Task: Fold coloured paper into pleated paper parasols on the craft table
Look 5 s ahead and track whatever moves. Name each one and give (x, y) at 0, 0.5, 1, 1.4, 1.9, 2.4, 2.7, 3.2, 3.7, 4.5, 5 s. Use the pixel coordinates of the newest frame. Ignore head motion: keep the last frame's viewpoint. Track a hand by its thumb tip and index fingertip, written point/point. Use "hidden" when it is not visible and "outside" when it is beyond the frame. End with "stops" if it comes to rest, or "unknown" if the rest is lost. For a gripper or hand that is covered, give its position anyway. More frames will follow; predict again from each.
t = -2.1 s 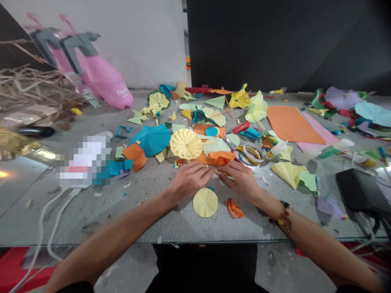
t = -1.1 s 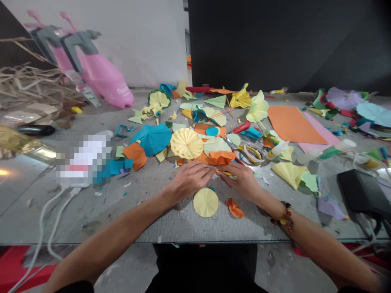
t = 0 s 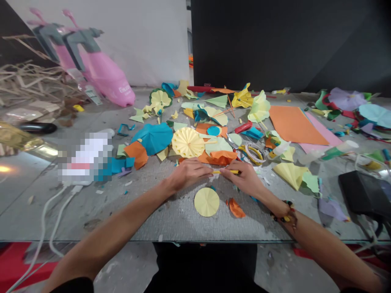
rolled yellow paper stick: (225, 172) (226, 167) (227, 162) (225, 163) (224, 163) (224, 162) (222, 170) (224, 165) (221, 162) (211, 153) (223, 163)
orange pleated paper circle: (222, 157) (222, 157) (222, 157) (222, 157) (222, 157) (222, 157) (222, 157) (222, 157) (222, 157) (240, 148) (242, 154)
left hand: (212, 175)/(212, 173) (212, 172)/(214, 169) (211, 169)/(213, 164) (211, 167)/(213, 162) (211, 166)/(212, 162) (210, 165)/(212, 162) (210, 166)/(214, 162) (214, 171)/(219, 163) (212, 168)/(214, 164) (207, 164)/(213, 149) (212, 175)/(224, 167)
right hand: (220, 170)/(221, 174) (222, 167)/(223, 169) (226, 165)/(226, 160) (227, 165)/(227, 159) (228, 166)/(227, 160) (229, 166)/(227, 160) (225, 174)/(228, 168) (232, 170)/(230, 166) (231, 168)/(227, 163) (242, 151)/(241, 148) (237, 155)/(240, 160)

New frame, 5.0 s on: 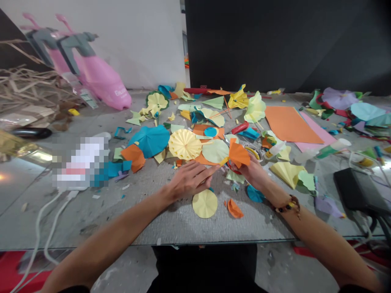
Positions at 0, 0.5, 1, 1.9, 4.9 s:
rolled yellow paper stick: (220, 164) (219, 164) (218, 164) (222, 168) (194, 229)
orange pleated paper circle: (239, 155) (238, 157) (236, 160) (237, 165) hidden
yellow pleated paper parasol: (185, 144) (185, 144) (185, 144) (185, 144) (221, 185)
left hand: (209, 176)/(221, 168) (208, 176)/(220, 168) (210, 171)/(214, 164) (210, 176)/(219, 168) (192, 205)/(191, 207)
right hand: (234, 156)/(236, 160) (234, 156)/(234, 154) (232, 158)/(231, 155) (230, 165)/(236, 165) unknown

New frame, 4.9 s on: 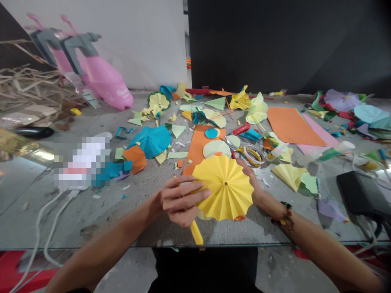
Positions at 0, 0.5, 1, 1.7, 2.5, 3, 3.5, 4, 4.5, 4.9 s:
rolled yellow paper stick: (195, 231) (193, 227) (189, 172) (193, 155) (200, 157) (201, 155) (197, 156) (197, 151) (196, 149) (213, 168)
orange pleated paper circle: hidden hidden hidden (244, 154) (245, 152) (243, 153) (241, 153) (233, 153) (231, 153) (239, 162)
yellow pleated paper parasol: (223, 187) (223, 188) (217, 160) (218, 146) (217, 149) (218, 150) (217, 150) (215, 149) (210, 148) (211, 156)
left hand: (194, 207)/(192, 209) (193, 203)/(190, 206) (207, 181)/(192, 175) (195, 151)/(199, 155) (202, 160)/(203, 157) (201, 159)/(202, 155) (199, 154)/(201, 167) (198, 152)/(202, 156) (197, 152)/(200, 148) (212, 173)/(213, 169)

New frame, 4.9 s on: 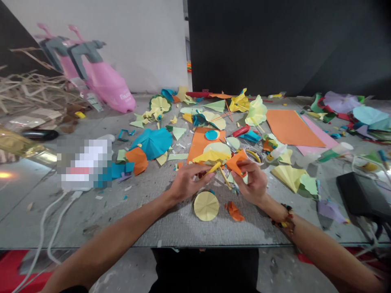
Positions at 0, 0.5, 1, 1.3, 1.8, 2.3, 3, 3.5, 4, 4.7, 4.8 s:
rolled yellow paper stick: (213, 169) (214, 171) hidden hidden hidden hidden hidden hidden hidden (231, 171) (225, 165)
orange pleated paper circle: (238, 164) (225, 168) (215, 170) (213, 169) (217, 172) (221, 167) (229, 154) (234, 160) (257, 150) stops
yellow pleated paper parasol: (211, 157) (206, 158) (204, 158) (202, 158) (203, 158) (205, 155) (209, 150) (211, 151) (234, 154) (245, 165) (242, 165)
left hand: (212, 175)/(213, 170) (212, 176)/(213, 173) (209, 177)/(212, 173) (208, 177)/(208, 177) (210, 179)/(211, 176) (210, 174)/(214, 170) (208, 171)/(210, 168) (207, 167)/(208, 165) (230, 173)/(231, 170) (229, 172)/(224, 171) (226, 167)/(221, 166)
right hand: (232, 173)/(238, 172) (230, 188)/(222, 172) (229, 183)/(218, 177) (229, 177)/(222, 168) (217, 187)/(221, 164) (231, 182)/(221, 166) (244, 152)/(235, 154) (236, 156)/(234, 152) (262, 148)/(261, 147) (264, 146)/(262, 141) (263, 146)/(260, 141)

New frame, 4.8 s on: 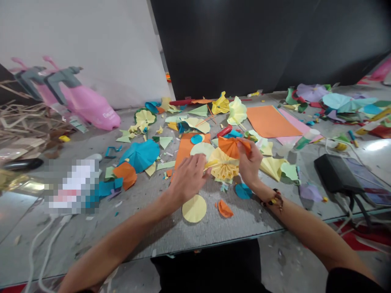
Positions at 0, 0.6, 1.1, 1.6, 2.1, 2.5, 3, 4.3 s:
rolled yellow paper stick: (209, 166) (199, 154) (191, 143) (187, 143) (212, 194) (196, 174) hidden hidden
orange pleated paper circle: (234, 147) (228, 148) (214, 159) (211, 158) (226, 149) (232, 147) (227, 148) (218, 153)
yellow pleated paper parasol: (223, 164) (204, 153) (195, 159) (195, 159) (195, 159) (195, 159) (196, 153) (200, 148)
left hand: (210, 168)/(206, 168) (200, 160)/(198, 155) (204, 153)/(195, 152) (202, 152)/(186, 153) (217, 195)/(206, 193) (193, 179)/(194, 176) (188, 167)/(188, 164) (193, 176)/(196, 171)
right hand: (240, 144)/(236, 139) (234, 145)/(231, 144) (219, 157)/(216, 155) (217, 160)/(214, 153) (226, 151)/(229, 148) (231, 151)/(235, 152) (226, 153)/(231, 148) (238, 143)/(238, 137)

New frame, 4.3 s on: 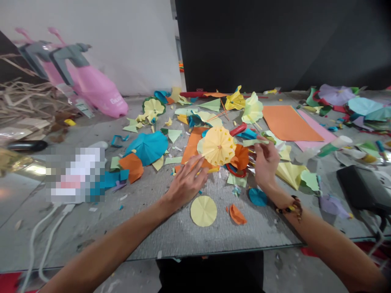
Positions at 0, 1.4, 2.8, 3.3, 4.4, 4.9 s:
orange pleated paper circle: (239, 157) (239, 157) (239, 157) (239, 157) (225, 163) (219, 167)
yellow pleated paper parasol: (217, 146) (216, 145) (211, 138) (206, 140) (195, 148) (195, 148)
left hand: (204, 174)/(207, 170) (205, 174)/(208, 168) (202, 170)/(203, 166) (200, 169)/(200, 166) (211, 187)/(219, 187) (214, 190)/(220, 187)
right hand: (256, 143)/(257, 137) (239, 157)/(234, 155) (252, 143)/(254, 137) (253, 143)/(252, 138) (234, 157)/(241, 150) (227, 163)/(228, 160)

